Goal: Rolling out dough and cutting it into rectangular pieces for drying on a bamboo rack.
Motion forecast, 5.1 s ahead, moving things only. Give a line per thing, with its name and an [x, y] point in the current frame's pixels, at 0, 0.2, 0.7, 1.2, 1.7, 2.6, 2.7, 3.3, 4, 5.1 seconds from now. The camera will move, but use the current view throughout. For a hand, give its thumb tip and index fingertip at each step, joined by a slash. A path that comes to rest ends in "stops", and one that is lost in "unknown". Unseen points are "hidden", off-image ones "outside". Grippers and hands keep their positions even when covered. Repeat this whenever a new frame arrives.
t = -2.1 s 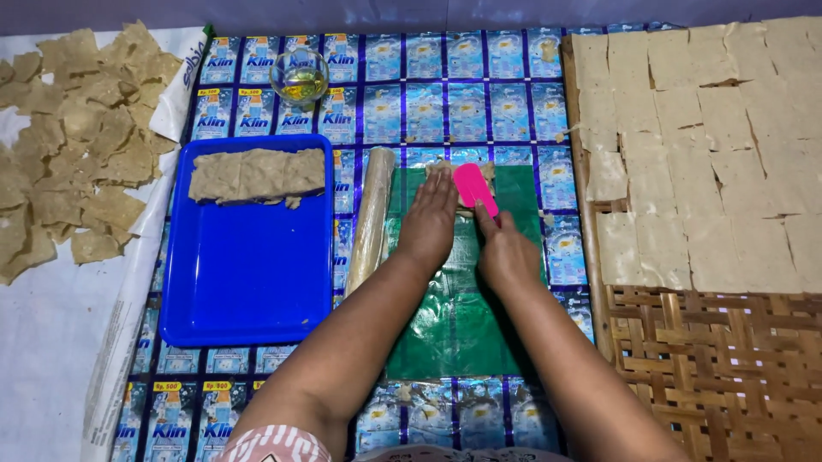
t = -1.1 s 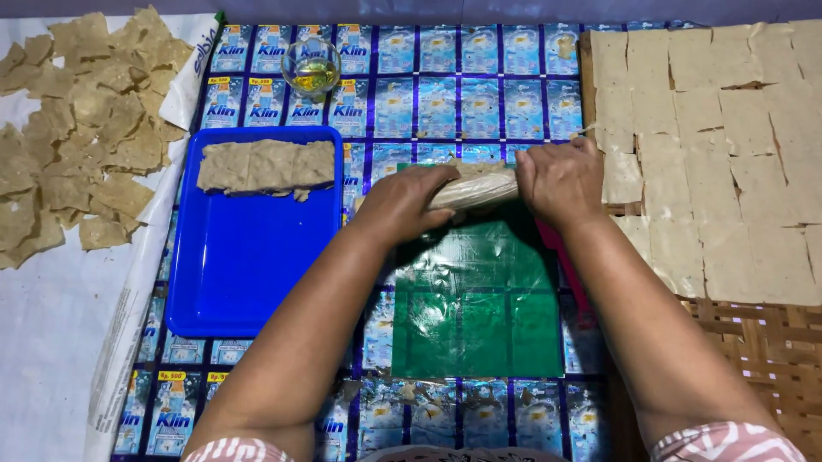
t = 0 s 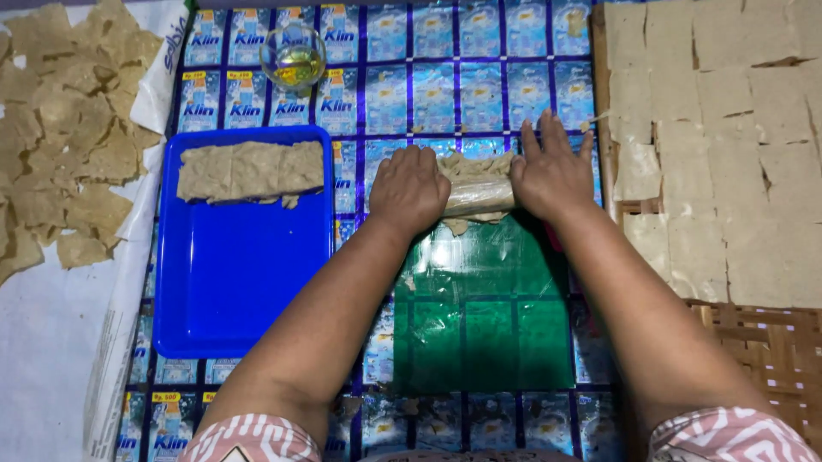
wooden rolling pin: [479, 196] [481, 201] [476, 203] [479, 226] [478, 189] [481, 260] [482, 261] [470, 219] [504, 181] [473, 223]
left hand: [444, 168]/[434, 163] [445, 179]/[436, 146] [443, 170]/[431, 131] [445, 221]/[423, 180] [443, 143]/[429, 108] [443, 278]/[434, 240] [443, 285]/[436, 245] [434, 189]/[421, 160] [478, 295]/[471, 256] [435, 212]/[427, 184]
right hand: [520, 157]/[531, 121] [514, 167]/[532, 134] [518, 171]/[532, 134] [511, 218]/[536, 176] [512, 142]/[531, 98] [516, 279]/[539, 233] [513, 284]/[538, 238] [505, 182]/[525, 145] [533, 233]/[556, 194] [506, 219]/[510, 188]

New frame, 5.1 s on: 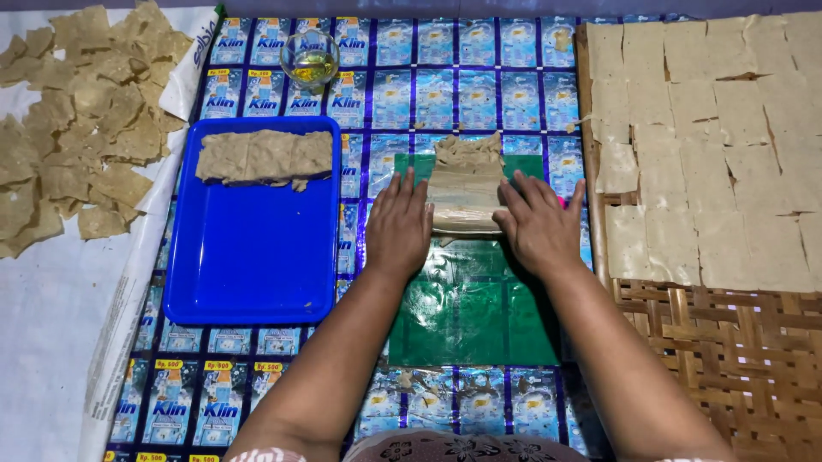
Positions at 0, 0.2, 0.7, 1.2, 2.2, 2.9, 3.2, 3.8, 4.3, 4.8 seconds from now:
wooden rolling pin: [466, 219] [465, 219] [461, 222] [465, 190] [465, 249] [466, 255] [465, 268] [472, 243] [467, 236] [464, 212]
left hand: [430, 207]/[422, 181] [427, 197]/[419, 170] [427, 218]/[416, 186] [424, 165]/[417, 135] [426, 215]/[419, 185] [431, 213]/[420, 183] [432, 251]/[422, 214] [436, 214]/[423, 182] [429, 233]/[421, 196] [423, 179]/[411, 142]
right hand: [498, 215]/[503, 185] [496, 201]/[502, 170] [493, 221]/[514, 182] [493, 158]/[508, 122] [490, 211]/[503, 180] [494, 210]/[514, 177] [493, 248]/[521, 210] [502, 211]/[524, 176] [498, 230]/[510, 193] [494, 175]/[499, 141]

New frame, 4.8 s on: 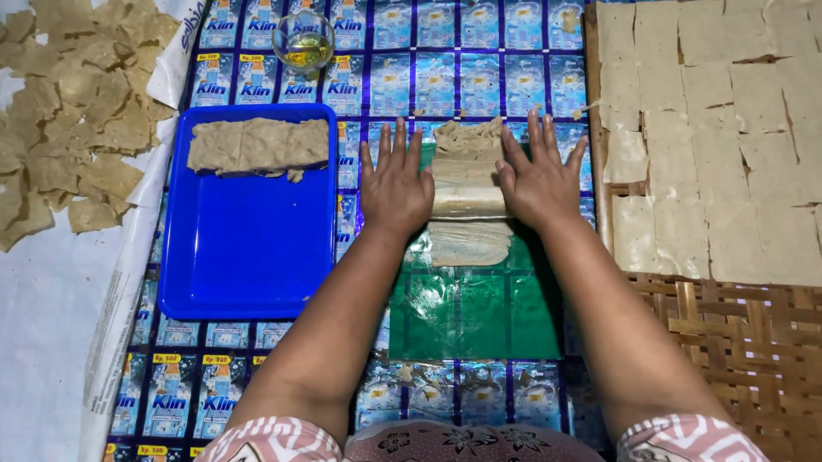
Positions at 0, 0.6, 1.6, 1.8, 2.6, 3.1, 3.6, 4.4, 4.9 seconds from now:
wooden rolling pin: [469, 203] [464, 288] [448, 418] [458, 397] [435, 385] stops
pink plastic spatula: [575, 229] [575, 229] [503, 208] [467, 189] [481, 324] [513, 279] [512, 287] [545, 305] [567, 309]
left hand: [427, 166]/[416, 127] [428, 270]/[424, 234] [424, 304]/[417, 305] [437, 294]/[424, 283] [426, 187]/[421, 157] [434, 175]/[427, 172] [436, 203]/[424, 181] [431, 268]/[433, 244] [467, 266]/[470, 256]
right hand: [502, 161]/[508, 125] [502, 287]/[512, 246] [504, 214]/[514, 209] [467, 195]/[475, 191] [485, 333]/[491, 325] [519, 294]/[523, 285] [518, 302]/[523, 294] [546, 320]/[550, 315] [569, 323]/[572, 315]

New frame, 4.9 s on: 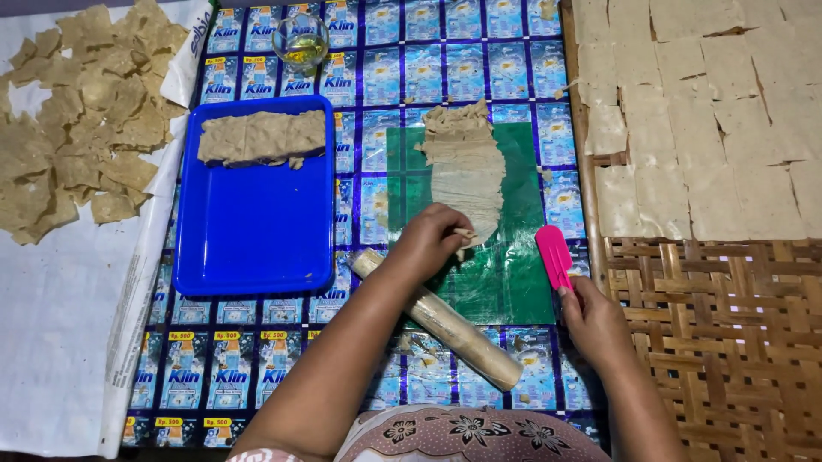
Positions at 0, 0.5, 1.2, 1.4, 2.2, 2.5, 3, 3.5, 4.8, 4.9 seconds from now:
wooden rolling pin: [437, 320] [437, 320] [417, 332] [442, 249] [457, 209] [447, 213] [447, 165] [443, 195] [449, 156] [445, 164]
pink plastic spatula: [561, 278] [628, 283] stops
left hand: [465, 239]/[467, 230] [482, 244]/[489, 234] [391, 345]/[396, 305] [430, 277]/[418, 238] [439, 210]/[426, 176] [417, 241]/[411, 204] [411, 135]/[398, 101] [414, 199]/[403, 168] [410, 135]/[392, 96] [409, 153]/[395, 118]
right hand: [563, 291]/[566, 284] [613, 305]/[627, 280] [477, 379]/[463, 335] [520, 277]/[504, 232] [502, 201]/[519, 169] [491, 240]/[513, 197] [485, 127]/[497, 98] [487, 199]/[510, 160] [488, 123]/[502, 92] [489, 145]/[503, 111]

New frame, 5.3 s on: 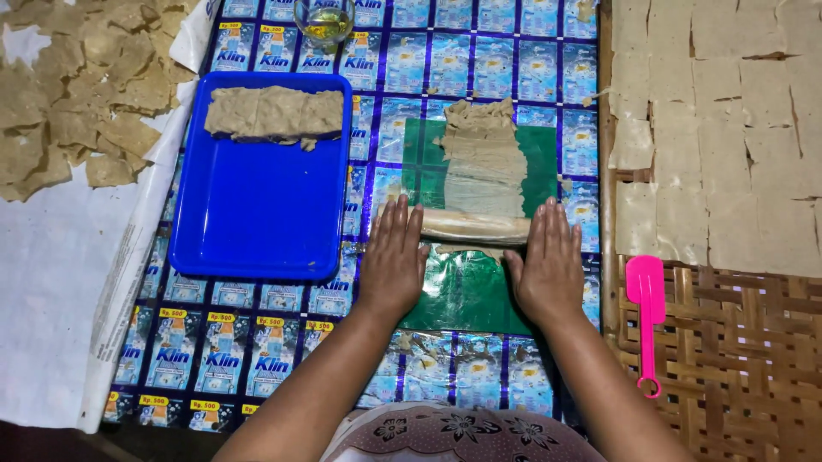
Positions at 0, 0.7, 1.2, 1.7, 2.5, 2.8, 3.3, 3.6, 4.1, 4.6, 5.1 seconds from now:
wooden rolling pin: [470, 228] [480, 156] [480, 158] [473, 210] [396, 197] [396, 200] [397, 196] [396, 195] stops
pink plastic spatula: [647, 318] [647, 318] [647, 318] [647, 318] [659, 321] [635, 337] [520, 332] [515, 318] [515, 285] [513, 244] [500, 259]
left hand: [426, 247]/[416, 206] [441, 96]/[416, 59] [435, 110]/[416, 74] [435, 225]/[427, 181] [397, 253]/[366, 224] stops
right hand: [507, 251]/[544, 208] [524, 92]/[544, 67] [524, 104]/[537, 72] [517, 209]/[535, 170] [653, 329]/[665, 301] [631, 312]/[640, 309] [516, 307]/[531, 303] [512, 295]/[528, 292] [511, 267]/[528, 262] [512, 229]/[526, 224] [497, 242]/[514, 235]

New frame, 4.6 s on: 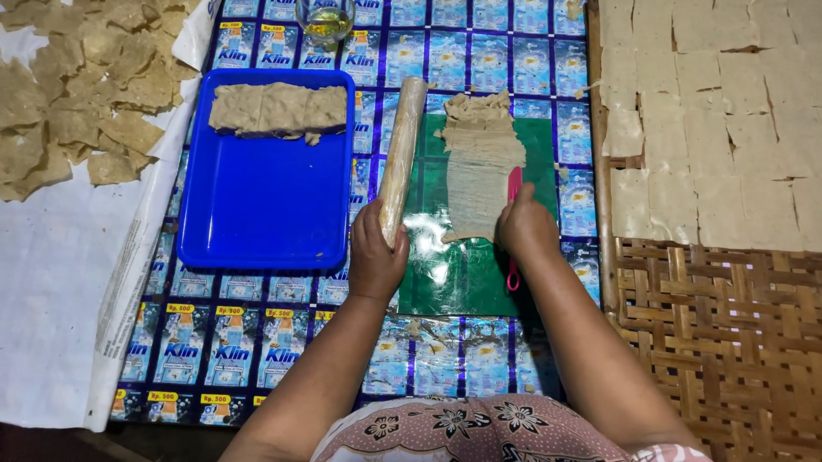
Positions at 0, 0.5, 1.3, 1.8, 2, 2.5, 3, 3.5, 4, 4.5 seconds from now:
pink plastic spatula: [514, 216] [502, 229] [473, 270] [475, 242] [475, 226] [522, 175] [582, 158] [556, 155] [540, 169] [590, 230]
right hand: [511, 202]/[525, 197] [498, 214]/[514, 207] [469, 259]/[485, 252] [473, 228]/[488, 223] [471, 214]/[488, 207] [517, 164]/[527, 156] [558, 163]/[560, 158] [537, 162]/[534, 156] [517, 176]/[520, 171] [576, 240]/[566, 227]

